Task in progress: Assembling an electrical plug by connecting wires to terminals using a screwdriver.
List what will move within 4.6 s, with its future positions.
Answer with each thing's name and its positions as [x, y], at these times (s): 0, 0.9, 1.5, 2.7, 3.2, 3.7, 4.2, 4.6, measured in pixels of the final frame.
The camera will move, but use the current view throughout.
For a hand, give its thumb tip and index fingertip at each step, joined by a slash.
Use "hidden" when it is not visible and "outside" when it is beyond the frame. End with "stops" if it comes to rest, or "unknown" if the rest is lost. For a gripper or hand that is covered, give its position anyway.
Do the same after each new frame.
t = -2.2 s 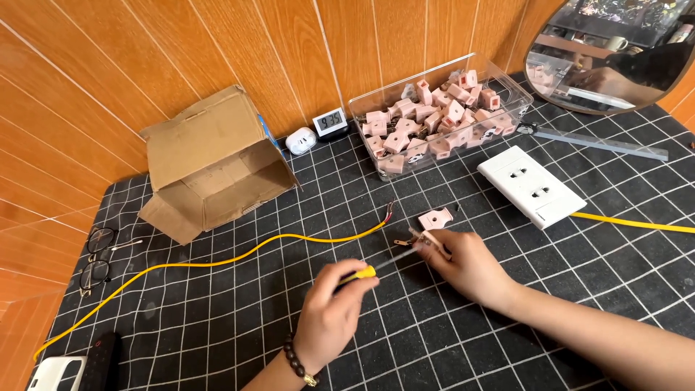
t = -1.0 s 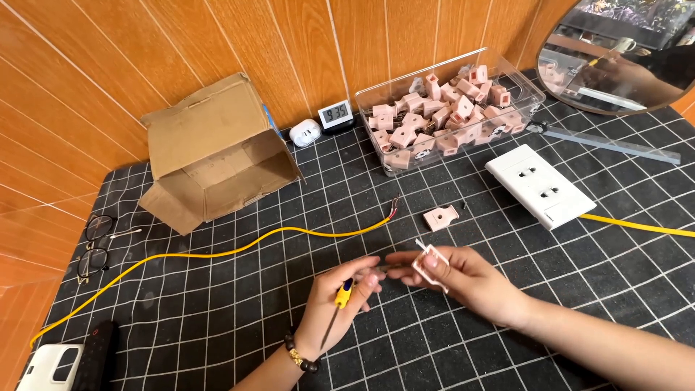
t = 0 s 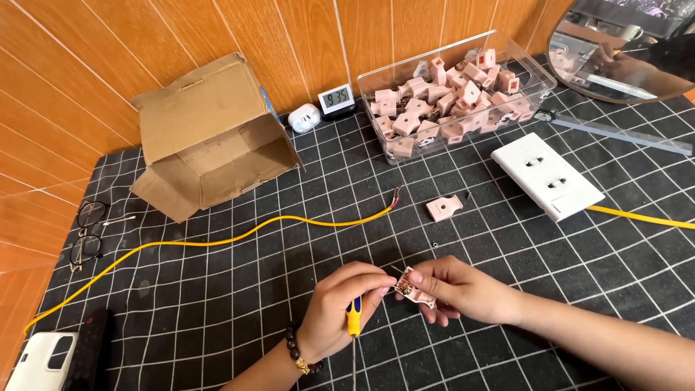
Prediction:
yellow-handled screwdriver: [354, 329] [339, 277] [366, 250] [379, 267] [374, 263] stops
pink plug body with prongs: [416, 288] [423, 255] [433, 227] stops
left hand: [384, 289]/[394, 282] [372, 266]/[369, 249] [366, 270]/[363, 244] [378, 280]/[375, 270] [360, 278]/[377, 275] [361, 270]/[363, 250] [370, 275]/[372, 259] [367, 275]/[365, 248]
right hand: [411, 276]/[398, 304] [417, 258]/[414, 278] [428, 232]/[427, 248] [425, 243]/[439, 255] stops

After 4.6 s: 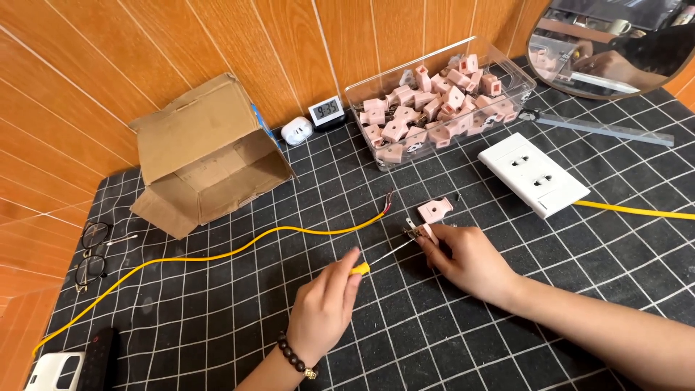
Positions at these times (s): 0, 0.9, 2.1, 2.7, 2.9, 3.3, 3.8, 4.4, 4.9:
yellow-handled screwdriver: [365, 268] [354, 259] stops
pink plug body with prongs: [427, 234] [407, 249] [417, 248] [420, 254] [419, 255] [415, 262] [411, 279] [409, 286] [408, 290]
left hand: [361, 281]/[358, 255] [351, 267]/[355, 253] [391, 301]/[392, 300] [394, 302]/[391, 301] [390, 300]/[391, 295] [388, 302]/[396, 302] [385, 300]/[385, 295] [388, 299]/[391, 295] [387, 294]/[394, 289]
right hand: [420, 243]/[431, 257] [410, 260]/[400, 240] [412, 252]/[416, 276] [406, 261]/[424, 282] [406, 262]/[416, 279] [402, 272]/[405, 286] [397, 298]/[410, 302] [393, 307]/[414, 309] [394, 311]/[420, 310]

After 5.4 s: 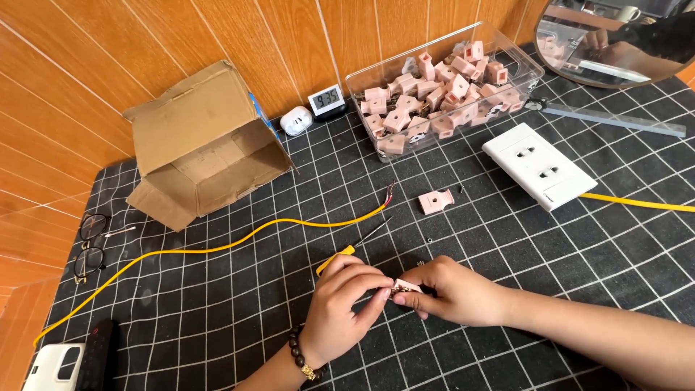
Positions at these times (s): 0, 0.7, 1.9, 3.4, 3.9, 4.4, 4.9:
pink plug body with prongs: [406, 288] [452, 193] [413, 274] [403, 271] [402, 277] [409, 265] [441, 201]
pink plug cover: [435, 201] [435, 201] [386, 282] [389, 272] [397, 278] [403, 266] [439, 202]
small black screw: [459, 189] [459, 189] [459, 189] [459, 189] [459, 189] [459, 189] [440, 224]
left hand: [387, 286]/[391, 284] [378, 282]/[385, 273] [386, 290]/[386, 270] [396, 292]/[390, 275] [404, 298]/[398, 282] [408, 313]/[405, 274] [385, 286]/[382, 255]
right hand: [395, 303]/[413, 310] [441, 192]/[435, 205] [404, 272]/[394, 292] [410, 256]/[401, 286] [406, 266]/[394, 289] [399, 289]/[399, 289] [443, 217]/[447, 189]

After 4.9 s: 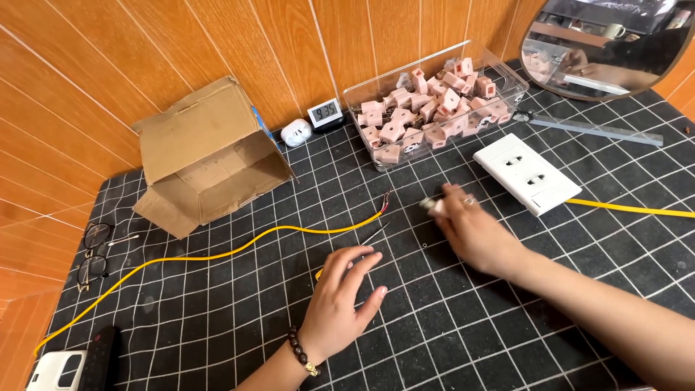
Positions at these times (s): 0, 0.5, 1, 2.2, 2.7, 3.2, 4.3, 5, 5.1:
pink plug body with prongs: [437, 207] [407, 272] [419, 234] [395, 278] [392, 279] [387, 280] [377, 272] stops
pink plug cover: [434, 209] [403, 275] [414, 236] [390, 281] [387, 281] [382, 280] [372, 274] stops
small black screw: [436, 228] [418, 259] [401, 289] [392, 287] hidden hidden hidden hidden hidden
left hand: [383, 287]/[380, 257] [370, 276]/[371, 263] [393, 305]/[401, 300] [387, 295]/[389, 286] [389, 293]/[375, 285] [391, 296]/[383, 271] [375, 279]/[377, 261] [378, 281]/[378, 267] [379, 282]/[379, 269]
right hand: [438, 222]/[442, 196] [409, 290]/[388, 274] [414, 246]/[407, 242] [398, 304]/[379, 282] [396, 306]/[384, 290] [395, 308]/[374, 280] [414, 285]/[407, 275] [418, 279]/[414, 277] [421, 280]/[418, 276]

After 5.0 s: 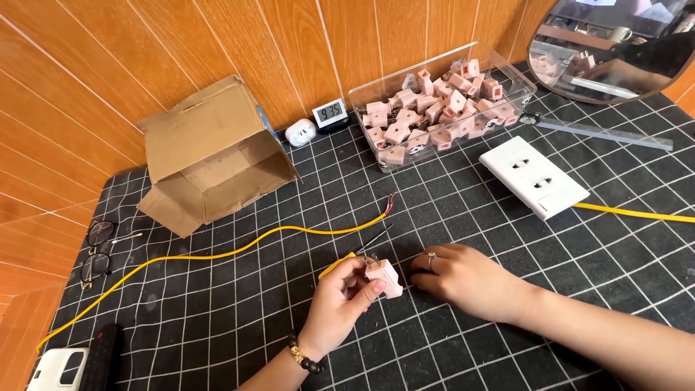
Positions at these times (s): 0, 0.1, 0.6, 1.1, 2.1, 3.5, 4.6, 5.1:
yellow-handled screwdriver: [350, 256] [350, 256] [350, 256] [350, 256] [360, 256] [364, 268] [358, 263] [361, 261]
pink plug body with prongs: [384, 277] [384, 278] [393, 289] [395, 293] [431, 221] [423, 226] stops
pink plug cover: [380, 279] [380, 280] [389, 289] [390, 293] [431, 222] [419, 228] stops
left hand: [382, 284]/[382, 269] [383, 284]/[383, 271] [392, 298]/[389, 276] [395, 301]/[388, 280] [352, 268]/[361, 251] [357, 274]/[366, 268] [347, 272]/[352, 252] [356, 274]/[365, 261]
right hand: [422, 282]/[418, 280] [425, 283]/[422, 279] [407, 282]/[406, 283] [406, 274]/[399, 298] [434, 231]/[433, 227] [423, 246]/[429, 230] [420, 249]/[426, 238] [422, 247]/[428, 237]

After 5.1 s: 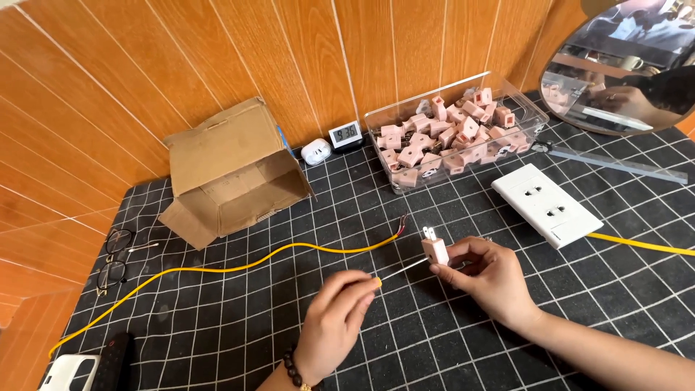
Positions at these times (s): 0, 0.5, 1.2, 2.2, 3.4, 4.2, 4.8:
yellow-handled screwdriver: [376, 282] [372, 284] [377, 288] [375, 303] [380, 299] [383, 303] [376, 299]
pink plug body with prongs: [435, 251] [434, 254] [432, 259] [442, 270] [441, 244] [438, 256] [435, 260]
pink plug cover: [431, 252] [430, 255] [428, 261] [438, 272] [441, 246] [433, 258] [431, 262]
left hand: [369, 295]/[379, 282] [356, 292]/[364, 267] [376, 301]/[379, 292] [370, 302]/[393, 303] [381, 305]/[400, 296] [380, 304]/[402, 304] [385, 304]/[393, 298]
right hand: [435, 270]/[441, 260] [435, 273]/[439, 261] [431, 276]/[434, 269] [441, 296]/[456, 277] [442, 267]/[443, 250] [437, 279]/[440, 259] [435, 281]/[442, 264]

